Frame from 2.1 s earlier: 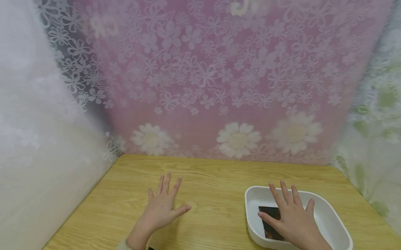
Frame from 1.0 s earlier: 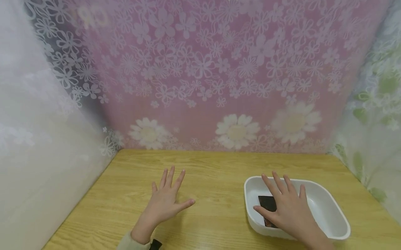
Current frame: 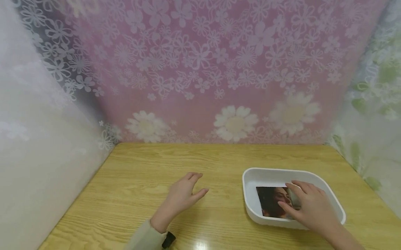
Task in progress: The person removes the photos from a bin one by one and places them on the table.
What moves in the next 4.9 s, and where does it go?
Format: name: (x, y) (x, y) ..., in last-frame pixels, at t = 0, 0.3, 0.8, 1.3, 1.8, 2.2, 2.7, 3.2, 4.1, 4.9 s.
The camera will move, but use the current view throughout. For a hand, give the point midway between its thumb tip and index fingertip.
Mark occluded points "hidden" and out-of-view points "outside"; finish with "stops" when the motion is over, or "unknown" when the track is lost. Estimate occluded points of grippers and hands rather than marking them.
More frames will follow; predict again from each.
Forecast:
photo of a woman's face in close-up: (282, 203) (282, 203) (282, 203) (282, 203) (282, 203) (283, 200) (285, 206) (281, 194) (222, 164) (220, 179)
left hand: (210, 181) (228, 179) (256, 181) (275, 189) (272, 199) (271, 197) (275, 192) (272, 179) (221, 166) (218, 182)
right hand: (285, 195) (303, 202) (318, 207) (321, 204) (321, 201) (321, 200) (323, 205) stops

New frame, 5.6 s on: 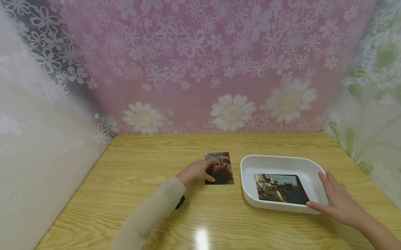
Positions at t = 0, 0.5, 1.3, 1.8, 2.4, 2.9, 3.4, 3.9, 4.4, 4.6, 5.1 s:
photo of an outdoor scene with blue sky: (280, 189) (280, 189) (280, 189) (280, 189) (285, 187) (288, 187) (289, 187) (290, 185) (292, 185) (293, 185) (281, 172)
left hand: (219, 170) (237, 161) (274, 172) (276, 177) (279, 181) (278, 181) (278, 179) (281, 182) (281, 180) (282, 179) (273, 172)
right hand: (316, 185) (316, 185) (316, 185) (310, 180) unknown

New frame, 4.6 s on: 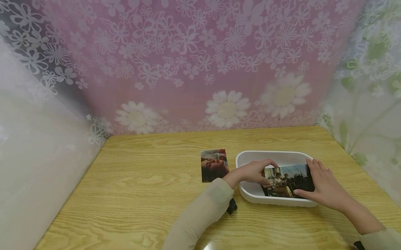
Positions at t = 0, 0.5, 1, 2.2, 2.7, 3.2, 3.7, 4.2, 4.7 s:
photo of an outdoor scene with blue sky: (288, 181) (277, 168) (237, 146) (179, 164) stops
left hand: (278, 174) (269, 168) (236, 151) (181, 167) (181, 172) (184, 169) (212, 159) (254, 162) (274, 169)

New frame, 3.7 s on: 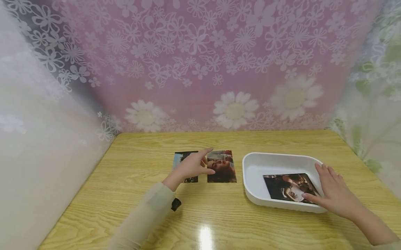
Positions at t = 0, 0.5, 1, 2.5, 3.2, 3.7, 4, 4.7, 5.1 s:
dark photo of a dancing couple: (290, 188) (290, 188) (290, 188) (293, 183) (292, 185) (293, 186) (293, 186) (281, 172) (252, 147)
left hand: (219, 159) (261, 164) (282, 172) (283, 172) (284, 176) (283, 179) (282, 179) (275, 170) (246, 154)

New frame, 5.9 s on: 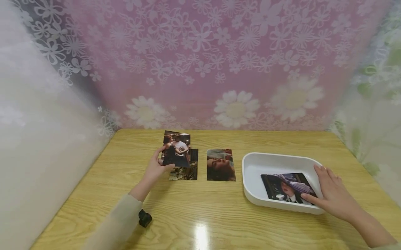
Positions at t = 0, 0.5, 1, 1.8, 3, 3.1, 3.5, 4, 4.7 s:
dark photo of a dancing couple: (176, 149) (152, 157) (153, 161) stops
left hand: (176, 155) (152, 162) (152, 166) (152, 168) (225, 157) (232, 158) (271, 170) (283, 181) (284, 178)

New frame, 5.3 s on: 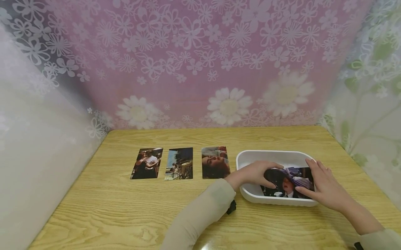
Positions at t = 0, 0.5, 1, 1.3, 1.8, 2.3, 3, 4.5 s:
photo of a woman in a purple hat: (288, 182) (285, 180) (277, 168) (250, 162) (218, 175) (218, 203) (218, 207) (219, 207)
left hand: (283, 177) (281, 174) (269, 167) (249, 167) (216, 177) (214, 198) (212, 212) (269, 164)

